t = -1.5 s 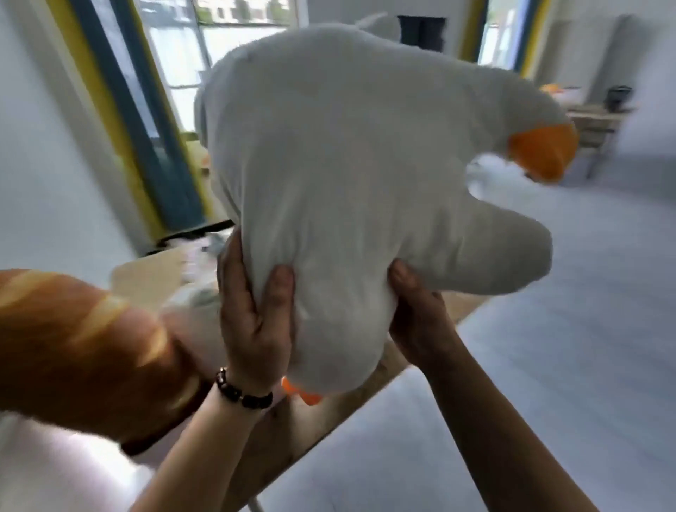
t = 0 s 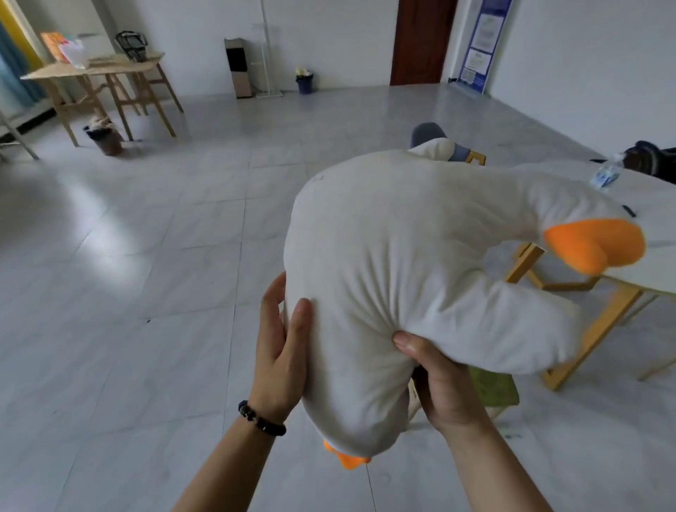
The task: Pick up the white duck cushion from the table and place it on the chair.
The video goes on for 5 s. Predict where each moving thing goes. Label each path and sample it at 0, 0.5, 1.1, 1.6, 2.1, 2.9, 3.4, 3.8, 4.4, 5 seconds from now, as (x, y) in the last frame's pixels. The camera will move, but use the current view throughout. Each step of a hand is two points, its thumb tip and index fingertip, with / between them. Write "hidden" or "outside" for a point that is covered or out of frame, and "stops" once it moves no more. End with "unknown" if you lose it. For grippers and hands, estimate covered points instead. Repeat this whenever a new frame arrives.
white plush duck cushion: (386, 264) (391, 160) (399, 112) (466, 111) (471, 133) (441, 160) (442, 157) stops
left hand: (305, 303)/(296, 272) (346, 163)/(347, 154) (370, 116)/(372, 109) (445, 106)/(448, 110) (460, 120)/(461, 129) (433, 158)/(427, 158) (434, 148)/(424, 147) (437, 149)/(433, 144) (451, 161)/(453, 158) (442, 161)/(444, 156)
right hand: (396, 344)/(399, 301) (384, 183)/(393, 178) (392, 117)/(399, 119) (450, 113)/(466, 120) (458, 138)/(471, 141) (441, 170)/(449, 178) (432, 180)/(442, 189) (431, 181)/(441, 191) (439, 180)/(448, 185) (461, 166)/(471, 169)

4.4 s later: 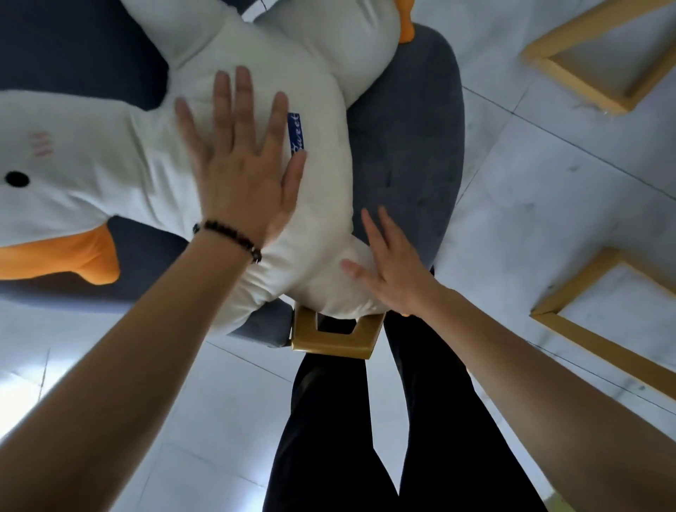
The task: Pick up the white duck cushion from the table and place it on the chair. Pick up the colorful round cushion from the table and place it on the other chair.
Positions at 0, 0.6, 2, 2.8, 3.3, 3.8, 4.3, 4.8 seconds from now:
left hand: (299, 148)/(274, 93) (264, 172)/(230, 120) (263, 276)/(242, 241) (211, 493)/(164, 383) unknown
right hand: (343, 258)/(365, 208) (319, 53)/(354, 9) (355, 293)/(382, 233) (553, 373)/(559, 263) unknown

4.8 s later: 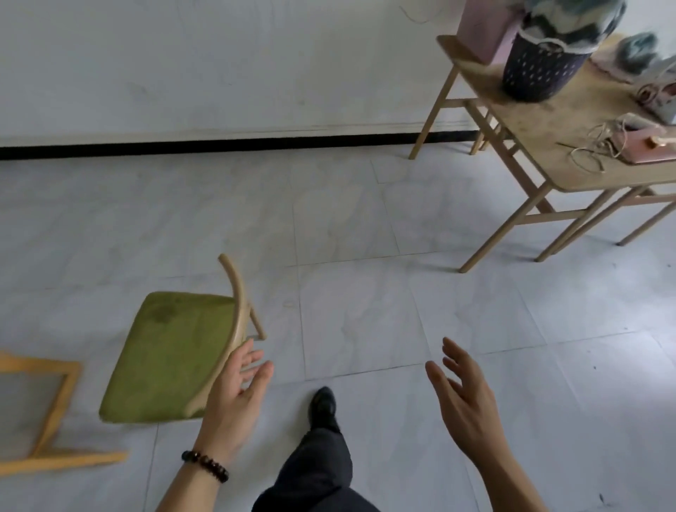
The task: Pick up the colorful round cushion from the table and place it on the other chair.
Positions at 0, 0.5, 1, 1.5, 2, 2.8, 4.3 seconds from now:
left hand: (269, 362)/(258, 337) (372, 138)/(364, 125) (390, 26)/(380, 25) outside outside outside outside
right hand: (432, 363)/(441, 335) (479, 175)/(492, 153) (462, 49)/(470, 41) (457, 5)/(469, 0) outside outside outside

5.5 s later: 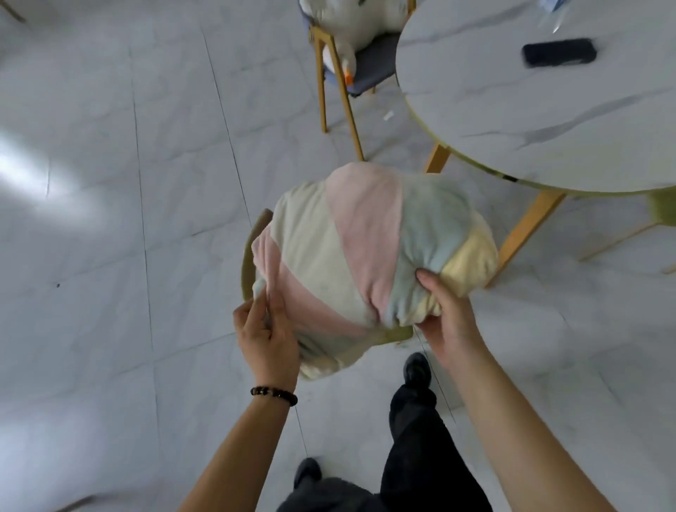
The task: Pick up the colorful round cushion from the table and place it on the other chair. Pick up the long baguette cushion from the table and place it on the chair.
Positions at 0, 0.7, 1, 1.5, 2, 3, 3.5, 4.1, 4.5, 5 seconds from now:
pastel striped round cushion: (364, 259) (361, 268) (358, 264) (302, 270) (299, 270) (303, 278) stops
left hand: (274, 292)/(281, 292) (314, 285)/(295, 297) (318, 252)/(314, 268) (293, 272)/(254, 264) (287, 277)/(263, 264) (312, 243)/(304, 229) (304, 286)/(290, 267) (226, 267)/(203, 255) (148, 460)/(101, 456) outside
right hand: (414, 278)/(418, 257) (384, 261)/(422, 272) (361, 263)/(386, 264) (332, 271)/(349, 271) (321, 268)/(334, 260) (314, 277)/(331, 262) (317, 322)/(338, 299) (360, 237)/(372, 219) (345, 232)/(335, 202) outside

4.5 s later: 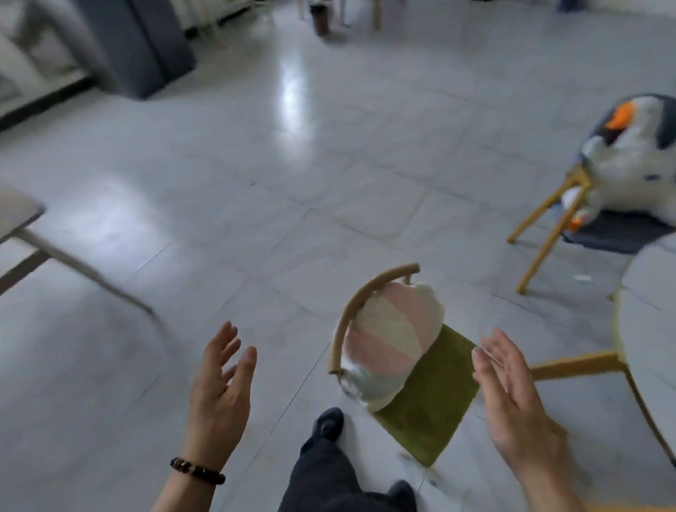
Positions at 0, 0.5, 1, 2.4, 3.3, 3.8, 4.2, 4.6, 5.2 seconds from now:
left hand: (250, 351)/(234, 322) outside outside outside outside unknown
right hand: (478, 353)/(488, 324) (125, 453)/(148, 387) outside outside unknown

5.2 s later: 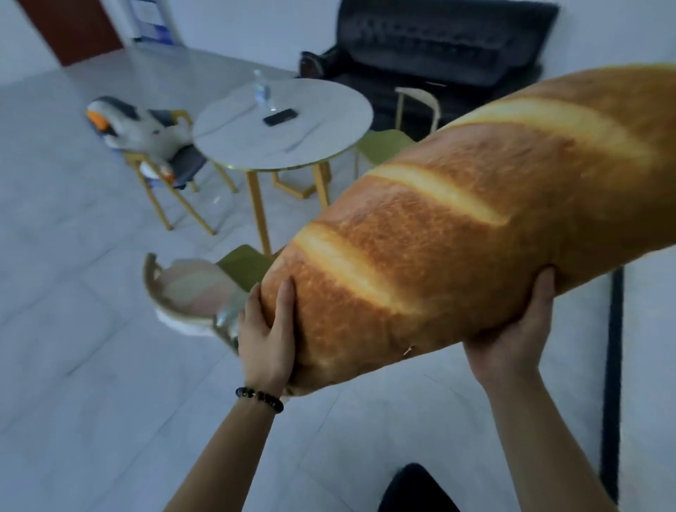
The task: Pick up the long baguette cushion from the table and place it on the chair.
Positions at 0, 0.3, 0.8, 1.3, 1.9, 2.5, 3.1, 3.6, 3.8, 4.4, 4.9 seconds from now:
long baguette cushion: (486, 222) (503, 173) (468, 78) (467, 30) (424, 56) (403, 109) (403, 117) (398, 104) (396, 112) stops
left hand: (284, 282)/(269, 276) (377, 180)/(352, 192) (384, 73)/(375, 103) (418, 28)/(414, 43) (417, 36)/(410, 48) (400, 101)/(382, 106) (398, 112)/(383, 129) (399, 119)/(386, 131) (411, 126)/(388, 131) (410, 129)/(387, 137) (411, 130)/(388, 137)
right hand: (536, 268)/(503, 237) (532, 185)/(513, 176) (495, 76)/(483, 74) (486, 25)/(480, 32) (449, 53)/(466, 46) (410, 127)/(425, 126) (413, 133)/(432, 129) (409, 107)/(412, 103) (389, 105)/(389, 98) unknown

